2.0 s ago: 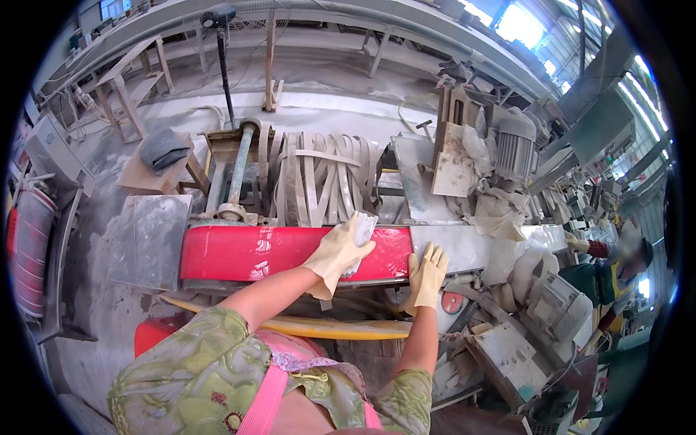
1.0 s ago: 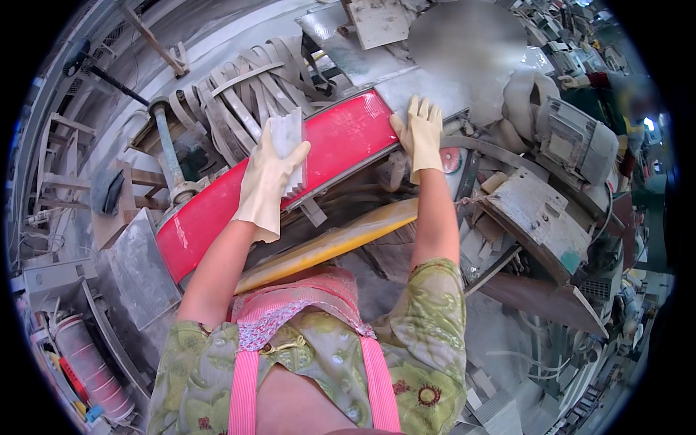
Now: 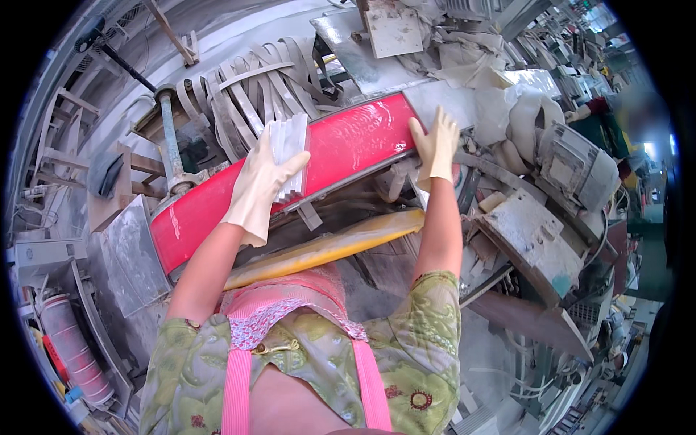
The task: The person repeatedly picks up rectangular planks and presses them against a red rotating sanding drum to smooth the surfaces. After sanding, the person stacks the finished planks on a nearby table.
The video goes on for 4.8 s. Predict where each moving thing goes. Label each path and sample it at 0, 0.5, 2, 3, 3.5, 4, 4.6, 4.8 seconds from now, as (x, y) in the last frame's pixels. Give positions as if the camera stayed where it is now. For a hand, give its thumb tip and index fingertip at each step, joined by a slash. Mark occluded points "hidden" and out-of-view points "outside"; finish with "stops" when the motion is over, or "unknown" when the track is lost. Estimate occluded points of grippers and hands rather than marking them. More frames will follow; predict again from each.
stack of grey marble tiles: (289, 156) (288, 154) (229, 196) (221, 199) (228, 190) (224, 196) (231, 193) (225, 183)
grey marble tile: (428, 105) (413, 110) hidden hidden hidden hidden hidden hidden
left hand: (305, 158)/(265, 127) (305, 157)/(266, 125) (198, 206)/(178, 166) (197, 199)/(194, 181) (229, 217)/(217, 154) (221, 221)/(215, 182) (234, 207)/(229, 170) (229, 195)/(228, 156)
right hand: (411, 121)/(439, 106) (429, 112)/(414, 116) (318, 165)/(287, 161) (246, 178)/(255, 155) (242, 179)/(249, 159) (235, 185)/(239, 163) (246, 179)/(258, 160) (272, 237)/(281, 218)

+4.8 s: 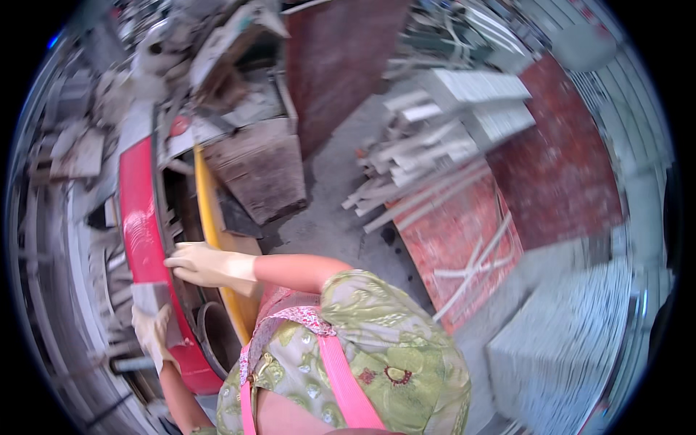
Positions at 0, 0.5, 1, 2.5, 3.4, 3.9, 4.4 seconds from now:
stack of grey marble tiles: (153, 306) (168, 280) (422, 191) (476, 144) (476, 136) stops
left hand: (166, 307)/(141, 301) (183, 288)/(151, 269) (412, 211)/(405, 178) (455, 145)/(483, 135) (450, 155)/(456, 147) stops
right hand: (184, 270)/(174, 261) (407, 286)/(411, 288) (448, 288)/(444, 288) (471, 293)/(465, 297) (499, 162)/(486, 163) (494, 151)/(484, 150) (469, 225)/(465, 226)

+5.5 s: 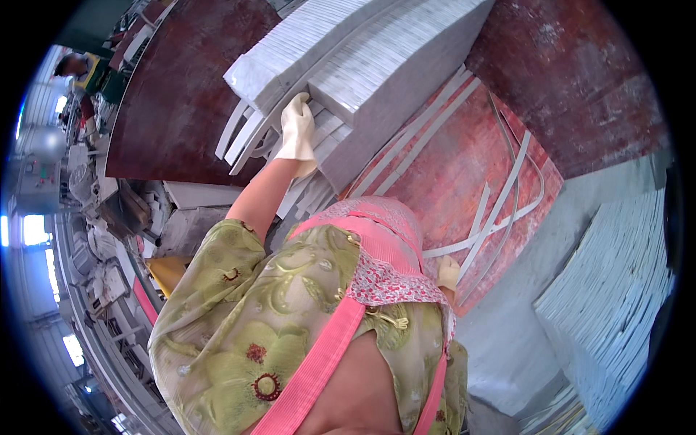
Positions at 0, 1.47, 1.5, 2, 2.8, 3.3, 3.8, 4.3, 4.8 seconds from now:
left hand: (304, 103)/(306, 96) (327, 129)/(320, 110) (328, 130)/(321, 110) (332, 133)/(324, 114) (320, 124)/(316, 108) (309, 130)/(307, 119) (396, 213)/(397, 211) (403, 235)/(399, 235) (441, 306)/(437, 298)
right hand: (444, 255)/(439, 253) (361, 106)/(372, 106) (356, 101)/(370, 95) (332, 101)/(337, 84) (445, 277)/(446, 280) (430, 285)/(428, 285) (511, 250)/(493, 262) (550, 257)/(548, 248) (470, 391)/(466, 385)

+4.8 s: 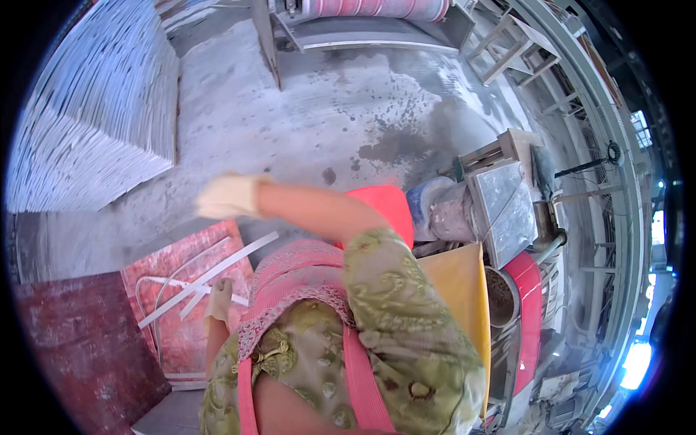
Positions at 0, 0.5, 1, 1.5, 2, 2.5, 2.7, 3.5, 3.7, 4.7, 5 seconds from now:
left hand: (229, 281)/(232, 282) (221, 220)/(222, 225) (172, 139)/(171, 146) (155, 107)/(155, 114) (160, 79)/(159, 85) (197, 26)/(196, 31) (201, 18)/(200, 23) (211, 8)/(209, 13) (223, 5)/(221, 9) outside outside
right hand: (205, 215)/(214, 211) (393, 261)/(393, 263) (260, 115)/(262, 121) (227, 35)/(229, 42) outside/(232, 2) outside/(260, 4) (263, 10)/(264, 16) outside outside outside outside

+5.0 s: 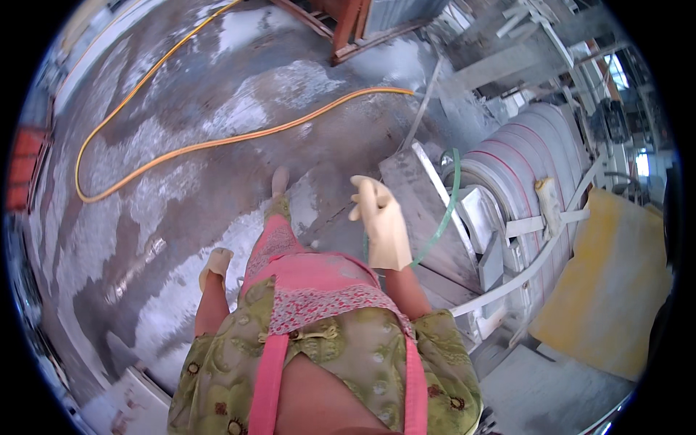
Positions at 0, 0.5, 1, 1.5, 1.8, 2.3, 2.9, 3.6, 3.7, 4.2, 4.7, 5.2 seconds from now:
left hand: (226, 249)/(228, 252) (263, 107)/(262, 115) (288, 74)/(284, 79) (326, 44)/(322, 51) (320, 44)/(316, 50) (296, 59)/(290, 65) (321, 52)/(313, 59) (318, 52)/(313, 59) (316, 54)/(309, 61) (337, 67)/(332, 73) (300, 89)/(294, 94) (335, 114)/(330, 115)
right hand: (367, 184)/(358, 184) (442, 131)/(442, 136) (508, 127)/(514, 129) (520, 138)/(526, 146) (521, 134)/(527, 141) (485, 98)/(485, 100) (457, 93)/(456, 96) (452, 93)/(452, 97) (451, 93)/(451, 98) (432, 122)/(433, 128) (388, 146)/(391, 155) (325, 245)/(316, 247)

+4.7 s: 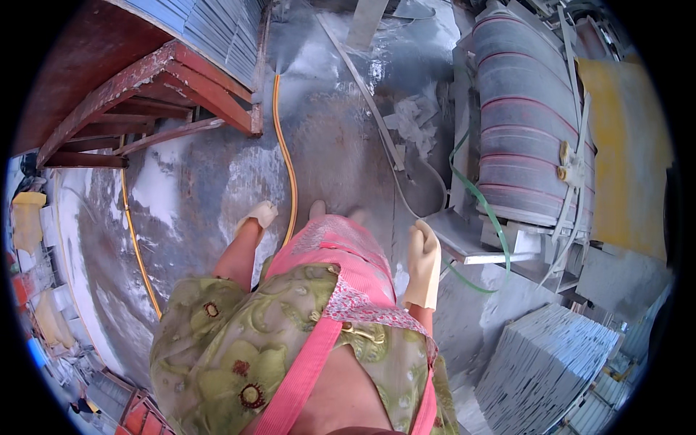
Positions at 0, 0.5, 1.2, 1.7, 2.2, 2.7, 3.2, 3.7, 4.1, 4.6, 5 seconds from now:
left hand: (277, 208)/(275, 213) (329, 204)/(324, 205) (379, 247)/(372, 246) (371, 253)/(372, 251) (382, 260)/(376, 256) (449, 299)/(441, 294) (475, 289)/(471, 282) (539, 307)/(534, 304) (538, 254)/(533, 252) (568, 243)/(565, 240) (589, 258)/(585, 257)
right hand: (420, 232)/(421, 224) (424, 302)/(418, 307) (387, 360)/(382, 359) (409, 359)/(404, 359) (409, 367)/(405, 364) (405, 378)/(400, 374) (438, 371)/(433, 369) (522, 347)/(519, 345) (560, 303)/(558, 299) (565, 301)/(562, 300) (556, 295)/(553, 296)

